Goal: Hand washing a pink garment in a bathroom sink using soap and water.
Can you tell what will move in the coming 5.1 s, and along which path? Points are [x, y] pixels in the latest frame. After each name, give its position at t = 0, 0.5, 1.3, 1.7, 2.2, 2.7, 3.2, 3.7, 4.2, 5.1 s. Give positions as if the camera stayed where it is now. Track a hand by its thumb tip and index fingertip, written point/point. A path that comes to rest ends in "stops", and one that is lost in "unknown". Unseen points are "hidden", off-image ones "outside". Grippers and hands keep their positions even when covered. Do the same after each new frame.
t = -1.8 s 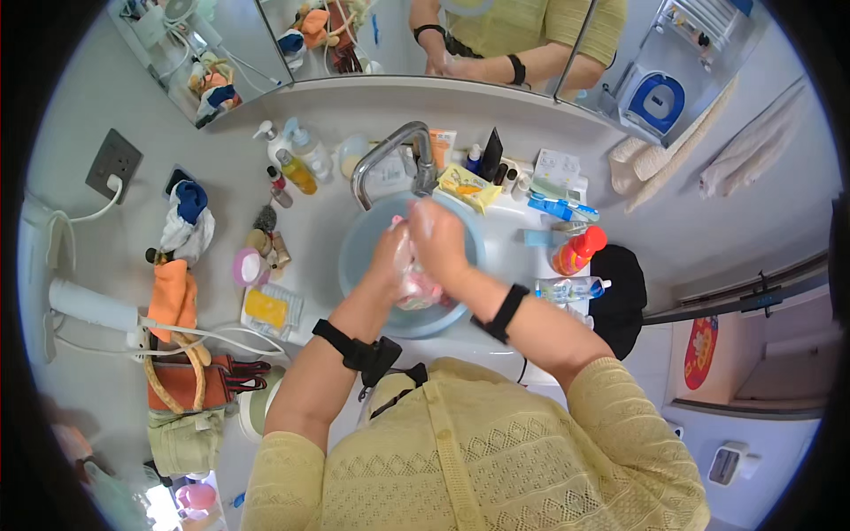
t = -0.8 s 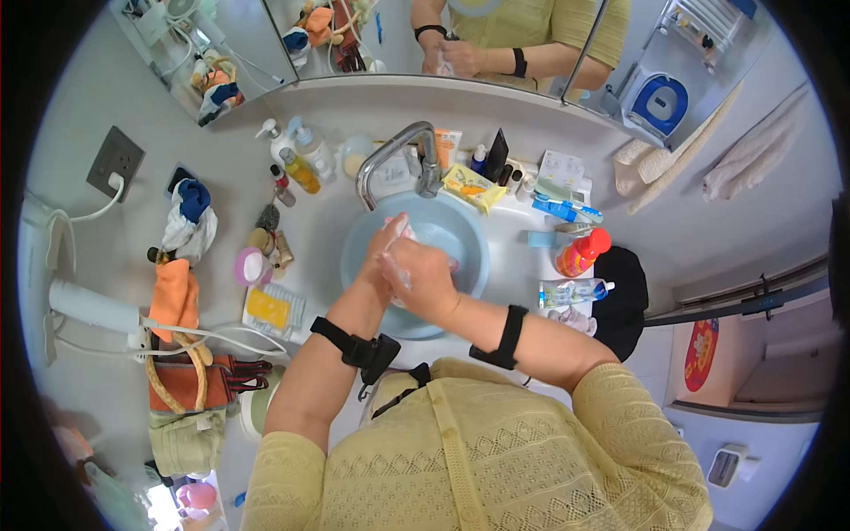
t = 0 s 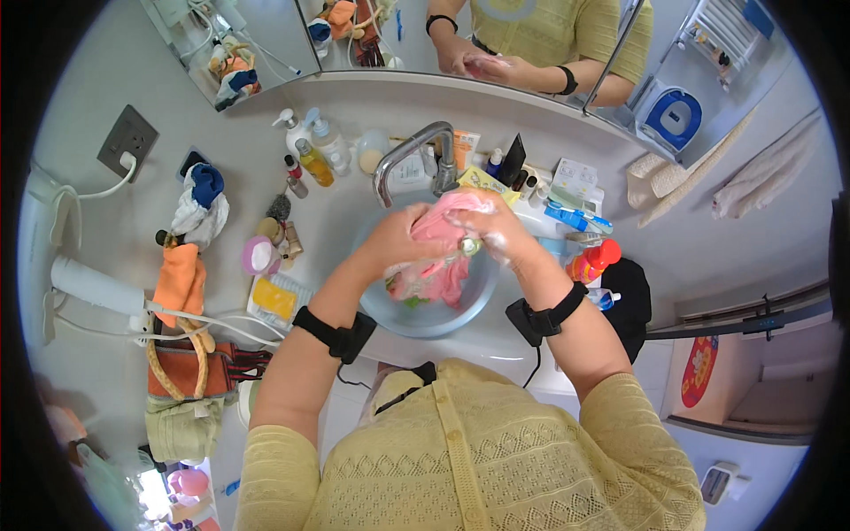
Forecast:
pink garment with green print: [438, 248] [439, 234] [430, 233] [437, 237] [438, 230] [435, 258] [426, 245] [420, 267] [421, 265] [412, 273]
left hand: [447, 228]/[441, 216] [398, 228]/[399, 204] [360, 208]/[362, 179] [378, 210]/[383, 194] [442, 239]/[448, 213] [418, 271]/[418, 255] [406, 227]/[413, 223] [407, 223]/[416, 229] [412, 223]/[422, 228] [406, 228]/[422, 234]
right hand: [447, 218]/[442, 210] [499, 201]/[489, 183] [492, 189]/[483, 181] [480, 196]/[471, 187] [457, 173]/[443, 166] [498, 174]/[506, 175] [471, 212]/[466, 200] [411, 235]/[415, 230] [417, 238]/[416, 231] [410, 253]/[410, 249]

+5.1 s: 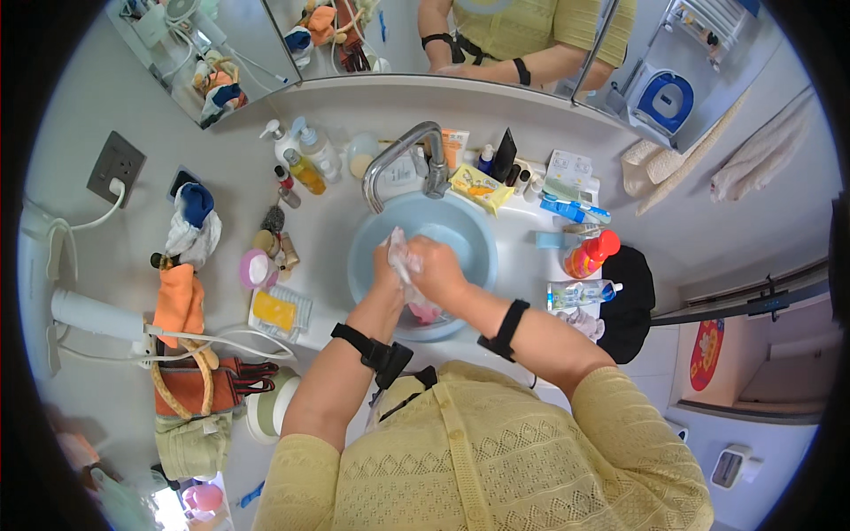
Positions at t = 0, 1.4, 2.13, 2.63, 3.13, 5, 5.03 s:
pink garment with green print: [409, 276] [414, 280] [411, 280] [435, 255] [425, 257] [404, 259] [401, 264]
left hand: [401, 231]/[418, 236] [400, 226]/[415, 232] [400, 224]/[416, 237] [443, 278]/[445, 269] [419, 257]/[436, 250] [409, 230]/[413, 234] [415, 230]/[420, 233]
right hand: [406, 256]/[406, 253] [408, 237]/[408, 234] [397, 251]/[406, 252] [444, 181]/[433, 192] [457, 225]/[446, 222] [403, 258]/[406, 249] [413, 252]/[416, 244]

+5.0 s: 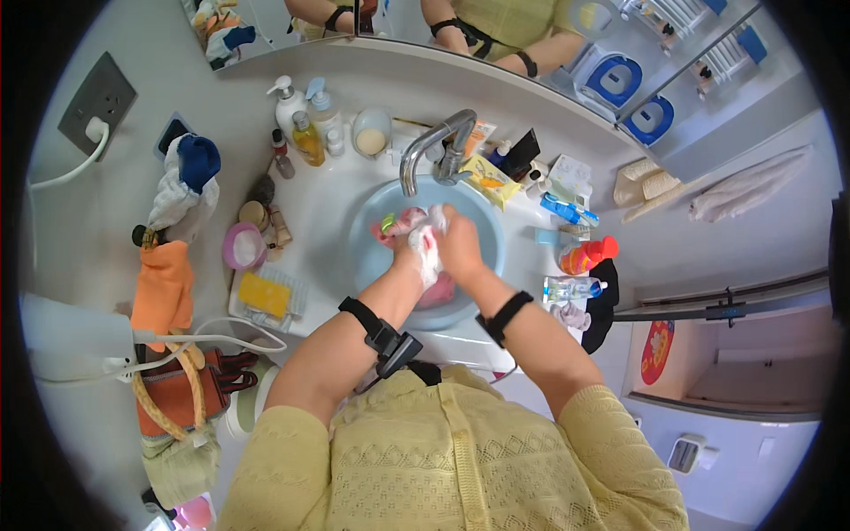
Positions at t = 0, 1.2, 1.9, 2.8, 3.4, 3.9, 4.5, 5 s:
pink garment with green print: [422, 248] [434, 259] [444, 246] [455, 239] [461, 236] [473, 258] [467, 259] [459, 258]
left hand: [435, 216]/[439, 220] [435, 228]/[437, 232] [435, 241]/[445, 218] [458, 220]/[463, 222] [456, 218]/[470, 225] [481, 224]/[486, 229] [467, 225]/[480, 231] [472, 223]/[480, 231]
right hand: [446, 239]/[450, 231] [438, 244]/[445, 237] [493, 232]/[484, 227] [468, 263]/[471, 255] [456, 249]/[459, 248] [480, 227]/[481, 224] [473, 228]/[476, 230] [471, 234]/[472, 226]

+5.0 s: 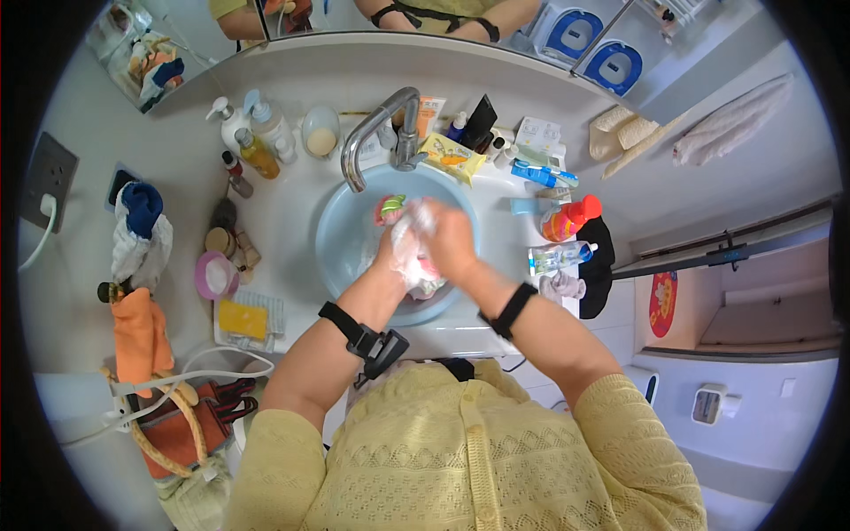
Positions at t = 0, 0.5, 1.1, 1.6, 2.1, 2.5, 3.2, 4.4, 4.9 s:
pink garment with green print: [413, 248] [407, 231] [414, 247] [424, 243] [406, 223] [421, 239] [407, 231] [407, 228] [424, 234]
left hand: [420, 206]/[429, 213] [414, 203]/[426, 208] [422, 203]/[434, 211] [412, 204]/[422, 202] [401, 202]/[413, 196] [417, 191]/[430, 196] [406, 197]/[424, 198] [413, 194]/[421, 198] [428, 197]/[435, 202]
right hand: [418, 220]/[419, 210] [402, 233]/[407, 230] [421, 222]/[419, 211] [418, 217]/[417, 208] [392, 243]/[395, 239] [435, 215]/[433, 201] [405, 232]/[408, 227] [418, 220]/[414, 206] [425, 207]/[424, 195]

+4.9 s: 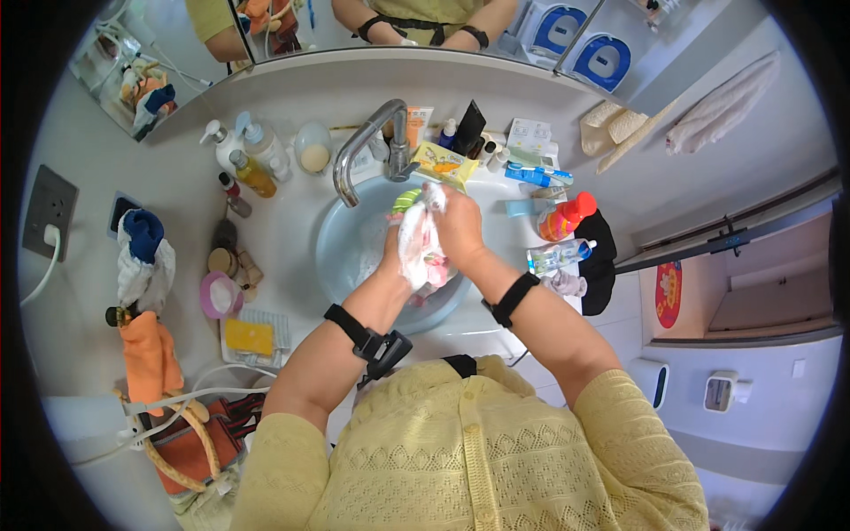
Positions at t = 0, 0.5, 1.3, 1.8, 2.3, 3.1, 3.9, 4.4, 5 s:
pink garment with green print: [421, 243] [407, 242] [417, 250] [427, 245] [408, 248] [424, 248] [437, 232] [437, 234] [442, 243]
left hand: [422, 207]/[430, 211] [410, 204]/[417, 208] [422, 201]/[426, 208] [417, 211]/[427, 214] [411, 212]/[423, 221] [410, 204]/[433, 213] [397, 232]/[411, 217] [381, 209]/[395, 202] [415, 244]/[430, 221]
right hand: [419, 217]/[418, 205] [407, 233]/[407, 222] [423, 243]/[422, 227] [426, 202]/[427, 204] [414, 228]/[412, 220] [434, 200]/[439, 206] [488, 203]/[466, 187] [497, 187]/[473, 179] [484, 187]/[463, 180]

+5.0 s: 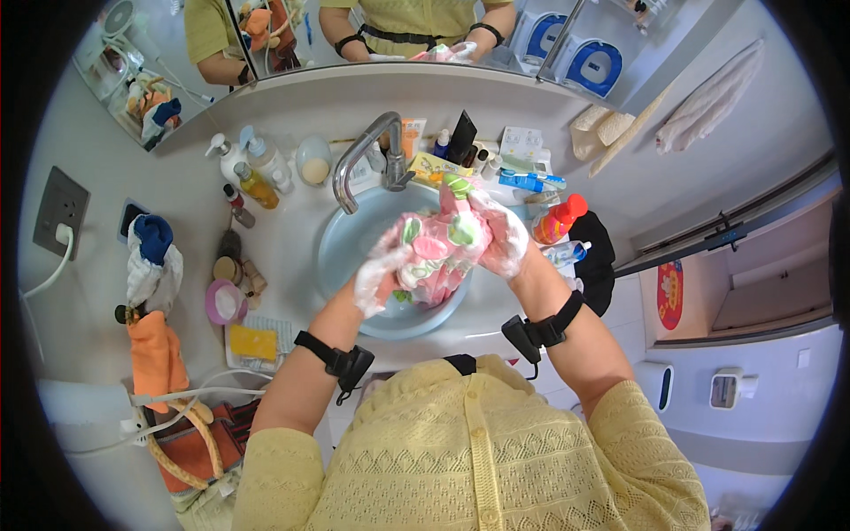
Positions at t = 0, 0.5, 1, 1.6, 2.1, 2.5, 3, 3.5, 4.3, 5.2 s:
pink garment with green print: [438, 247] [416, 258] [423, 256] [420, 258] [391, 243] [405, 247] [403, 253] [415, 270] [405, 245] [411, 264]
left hand: [412, 248]/[426, 227] [398, 229]/[422, 224] [415, 216]/[434, 212] [410, 216]/[431, 217] [395, 213]/[417, 218] [412, 221]/[431, 220] [401, 228]/[428, 226] [412, 229]/[437, 227] [407, 223]/[437, 225] [382, 222]/[406, 225]
right hand: [476, 193]/[457, 187] [451, 226]/[436, 228] [417, 220]/[421, 220] [414, 228]/[417, 227] [402, 246]/[407, 243] [394, 241]/[399, 240] [401, 251]/[406, 247] [415, 242]/[418, 236] [396, 249]/[400, 239] [427, 222]/[415, 237]

